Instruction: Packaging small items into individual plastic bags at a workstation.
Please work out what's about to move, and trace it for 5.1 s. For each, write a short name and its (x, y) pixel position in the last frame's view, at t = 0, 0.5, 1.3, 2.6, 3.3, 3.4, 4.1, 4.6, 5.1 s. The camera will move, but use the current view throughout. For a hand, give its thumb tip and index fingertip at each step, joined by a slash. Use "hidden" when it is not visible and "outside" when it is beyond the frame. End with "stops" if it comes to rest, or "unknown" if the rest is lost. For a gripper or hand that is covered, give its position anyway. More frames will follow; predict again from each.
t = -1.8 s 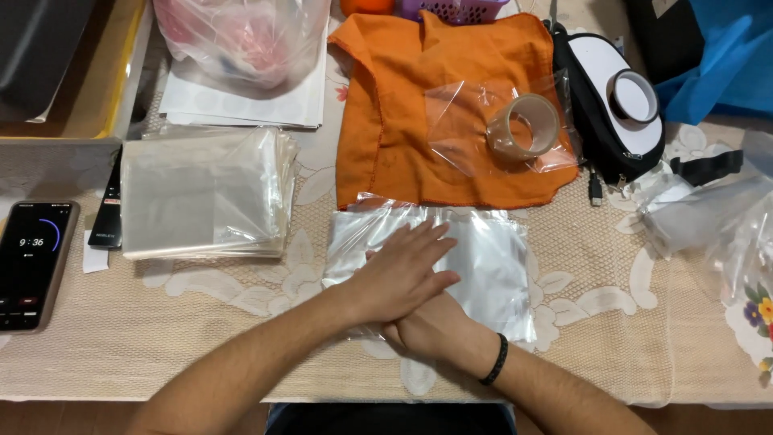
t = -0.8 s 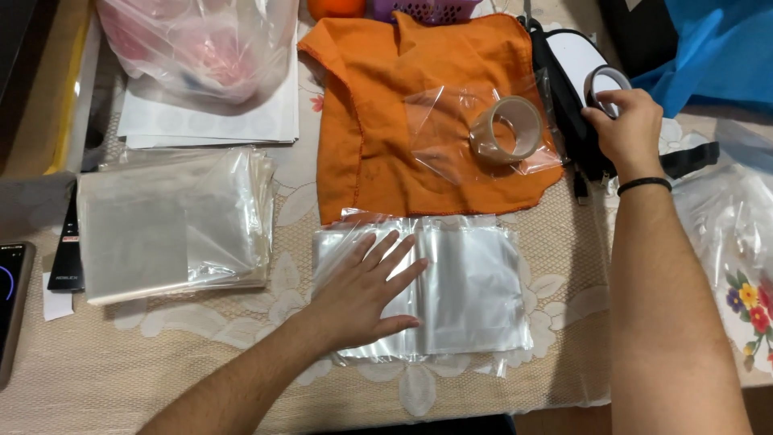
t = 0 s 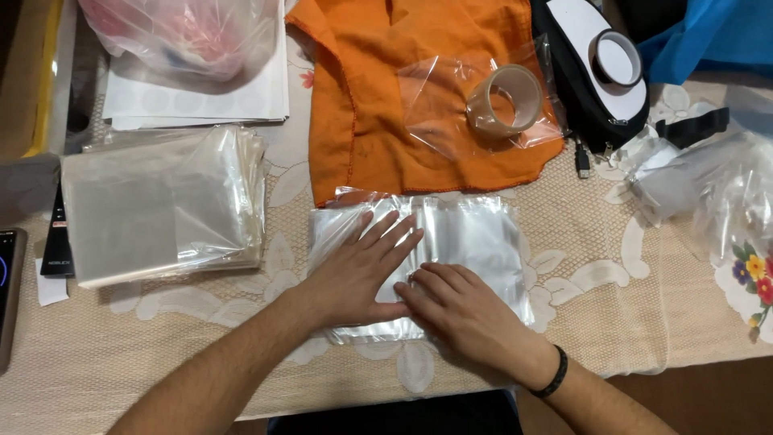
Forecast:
left hand: (410, 317)/(422, 236) (460, 288)/(472, 219) (439, 302)/(456, 247) (415, 238)/(428, 194) (426, 257)/(427, 250) (425, 260)/(425, 252) (414, 252)/(434, 214) (413, 255)/(436, 221) (420, 238)/(421, 234)
right hand: (410, 313)/(398, 286) (396, 315)/(379, 300) (490, 321)/(482, 282) (487, 290)/(487, 280) (470, 257)/(471, 203) (469, 264)/(469, 229) (502, 301)/(482, 269) (484, 250)/(477, 241) (433, 186)/(434, 165)

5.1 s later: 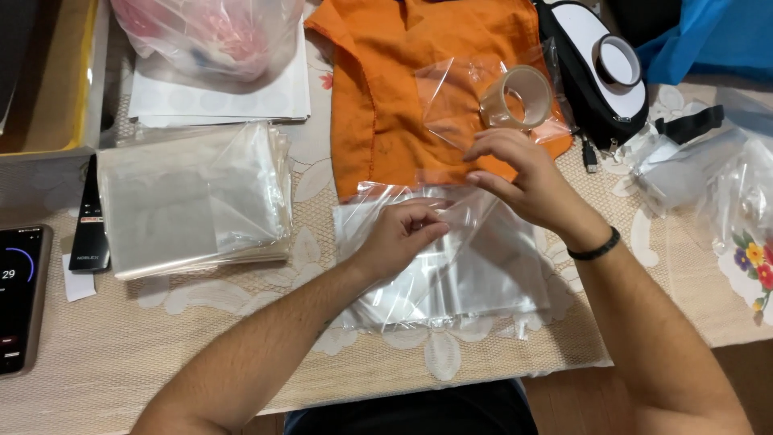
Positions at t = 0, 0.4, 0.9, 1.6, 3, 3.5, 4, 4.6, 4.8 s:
left hand: (452, 231)/(452, 229) (430, 224)/(414, 152) (450, 231)/(459, 214) (446, 237)/(454, 231) (444, 238)/(466, 228) (451, 234)/(443, 235) (441, 227)/(464, 210) (458, 244)/(451, 232) (456, 241)/(449, 234)
right hand: (465, 181)/(465, 161) (531, 287)/(517, 257) (510, 245)/(512, 241) (474, 181)/(472, 168) (513, 273)/(516, 264) (464, 196)/(464, 184) (521, 284)/(517, 261) (456, 181)/(465, 178) (493, 209)/(495, 181)

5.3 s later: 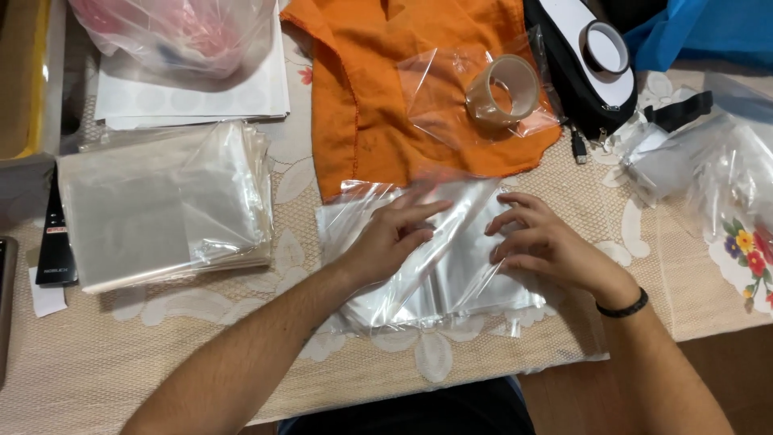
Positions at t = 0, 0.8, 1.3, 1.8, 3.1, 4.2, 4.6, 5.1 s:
left hand: (433, 235)/(455, 201) (438, 240)/(441, 237) (436, 233)/(432, 242) (429, 232)/(450, 194) (451, 242)/(451, 239) (421, 223)/(432, 171) (438, 231)/(446, 232) (437, 240)/(430, 239)
right hand: (496, 272)/(494, 262) (483, 223)/(484, 195) (501, 281)/(500, 272) (459, 198)/(471, 197) (470, 213)/(476, 211) (500, 275)/(493, 268) (462, 217)/(468, 215) (513, 285)/(489, 256)

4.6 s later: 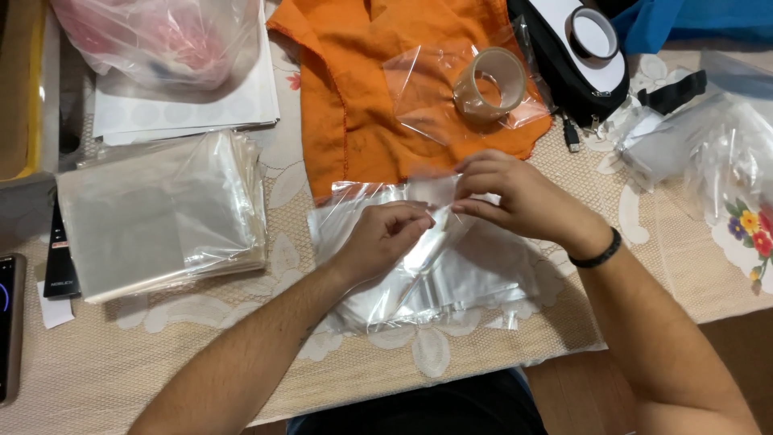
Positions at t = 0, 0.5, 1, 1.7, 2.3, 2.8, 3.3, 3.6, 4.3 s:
left hand: (428, 225)/(437, 226) (429, 235)/(422, 234) (434, 233)/(443, 222) (433, 242)/(431, 237) (438, 239)/(426, 235) (427, 216)/(437, 209) (433, 233)/(430, 226) (436, 234)/(428, 227) (420, 204)/(434, 212)
right hand: (451, 211)/(457, 208) (507, 276)/(482, 248) (476, 241)/(474, 233) (462, 225)/(462, 177) (470, 215)/(471, 175) (461, 213)/(462, 188) (459, 208)/(459, 189) (468, 205)/(470, 197) (439, 190)/(441, 187)

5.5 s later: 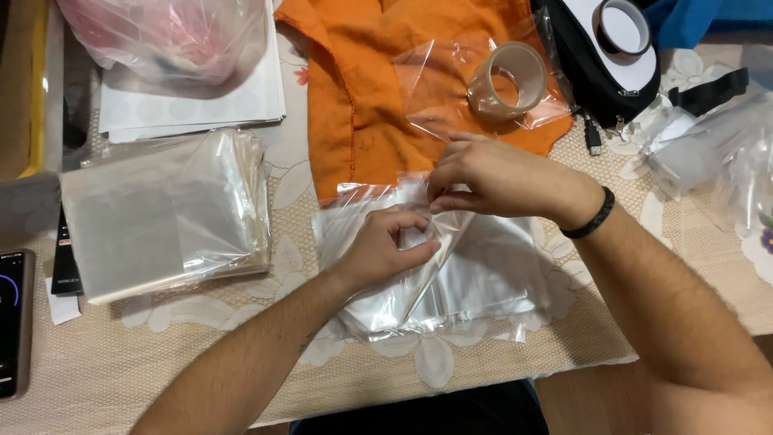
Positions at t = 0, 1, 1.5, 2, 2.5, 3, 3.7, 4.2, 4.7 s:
left hand: (442, 247)/(436, 232) (425, 213)/(431, 217) (412, 217)/(434, 215) (433, 228)/(429, 227) (419, 219)/(410, 158) (427, 235)/(430, 169) (425, 231)/(444, 221) (433, 240)/(434, 234) (421, 226)/(433, 182)
right hand: (427, 217)/(437, 206) (470, 211)/(473, 202) (455, 198)/(457, 193) (459, 210)/(464, 205) (454, 192)/(457, 195) (454, 203)/(459, 185) (483, 241)/(492, 233) (464, 202)/(468, 185) (515, 277)/(508, 271)

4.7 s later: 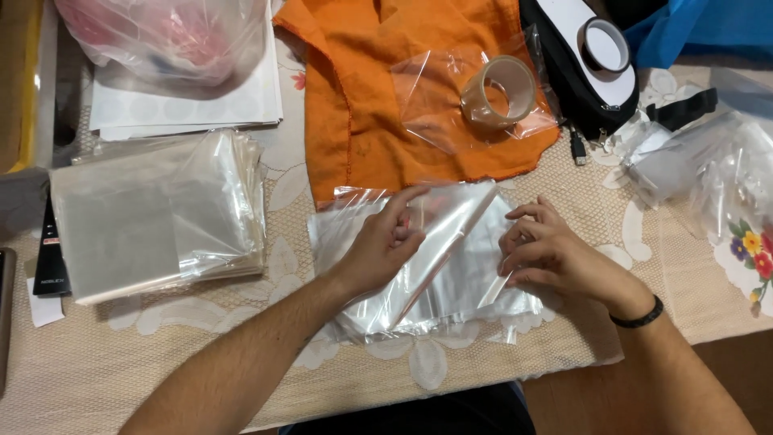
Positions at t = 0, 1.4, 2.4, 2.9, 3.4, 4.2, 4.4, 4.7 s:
left hand: (420, 233)/(432, 190) (423, 241)/(433, 225) (431, 256)/(447, 238) (436, 259)/(432, 246) (421, 242)/(426, 176) (433, 252)/(432, 247) (427, 249)/(427, 175) (431, 245)/(452, 232)
right hand: (510, 284)/(503, 278) (473, 245)/(471, 220) (490, 264)/(490, 256) (440, 208)/(441, 197) (496, 281)/(492, 268) (467, 215)/(472, 194) (506, 290)/(490, 258) (493, 274)/(492, 265)

